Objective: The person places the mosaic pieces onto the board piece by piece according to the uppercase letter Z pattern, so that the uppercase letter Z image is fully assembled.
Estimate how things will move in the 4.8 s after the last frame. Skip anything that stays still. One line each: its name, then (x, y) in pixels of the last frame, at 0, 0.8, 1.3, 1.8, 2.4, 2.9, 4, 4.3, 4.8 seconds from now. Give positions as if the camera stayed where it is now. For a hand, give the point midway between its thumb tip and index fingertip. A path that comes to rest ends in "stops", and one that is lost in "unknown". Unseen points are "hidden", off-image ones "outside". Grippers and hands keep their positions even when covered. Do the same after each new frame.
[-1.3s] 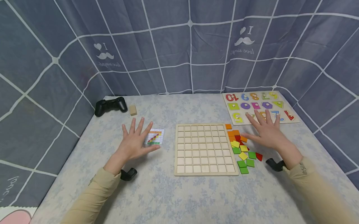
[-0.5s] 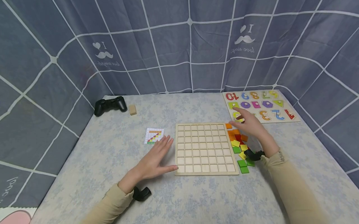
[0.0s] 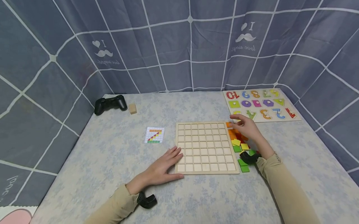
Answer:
orange square tile: (229, 124) (229, 124) (229, 125) (230, 127) (229, 126) (197, 126) (188, 132) stops
right hand: (228, 121) (227, 125) (228, 126) (228, 127) (226, 127) (197, 125) (223, 118) (237, 123) (243, 131)

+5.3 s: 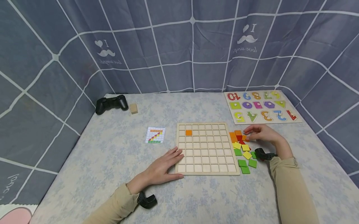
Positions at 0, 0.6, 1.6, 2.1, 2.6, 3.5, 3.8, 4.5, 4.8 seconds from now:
orange square tile: (246, 138) (245, 137) (211, 129) (196, 132) stops
right hand: (244, 135) (243, 137) (211, 128) (194, 130) (209, 125) (234, 130) stops

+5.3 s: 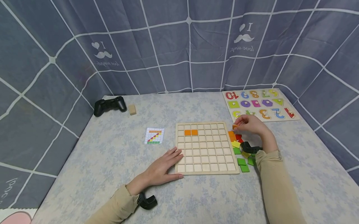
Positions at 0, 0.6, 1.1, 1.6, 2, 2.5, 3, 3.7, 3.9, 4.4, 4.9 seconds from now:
orange square tile: (235, 126) (205, 127) (202, 132) stops
orange square tile: (231, 134) (231, 134) (231, 134) (231, 134) (231, 134) (231, 134) (231, 134) (232, 133) (233, 133) (227, 126) (211, 129)
right hand: (233, 128) (205, 126) (201, 131) (214, 125) (226, 127) (229, 130) (230, 132) (230, 133) (230, 133) (225, 126) (209, 127)

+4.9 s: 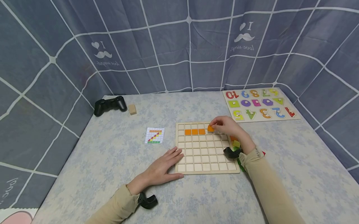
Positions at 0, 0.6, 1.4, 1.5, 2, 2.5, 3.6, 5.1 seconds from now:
orange square tile: (233, 138) (233, 138) (233, 138) (233, 138) (233, 138) (233, 138) (233, 138) (216, 130)
right hand: (210, 126) (208, 128) (228, 129) (229, 129) (231, 133) (231, 137) (232, 138) (214, 128)

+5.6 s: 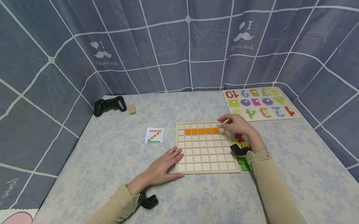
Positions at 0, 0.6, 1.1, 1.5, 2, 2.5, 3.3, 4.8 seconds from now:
yellow square tile: hidden (245, 145) (245, 145) (245, 145) (244, 144) (245, 144) (229, 137) (217, 137)
right hand: (218, 123) (233, 117) (238, 129) (240, 138) (242, 144) (243, 145) (228, 137) (232, 131)

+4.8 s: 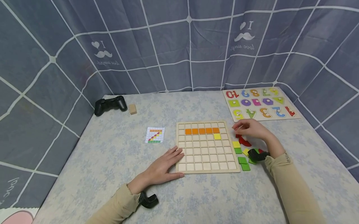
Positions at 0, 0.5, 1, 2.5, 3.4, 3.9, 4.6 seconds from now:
red quarter-circle tile: (238, 136) (238, 136) (239, 135) (228, 134) (210, 137) stops
right hand: (233, 131) (235, 133) (236, 134) (225, 132) (209, 136) (221, 132) (235, 136)

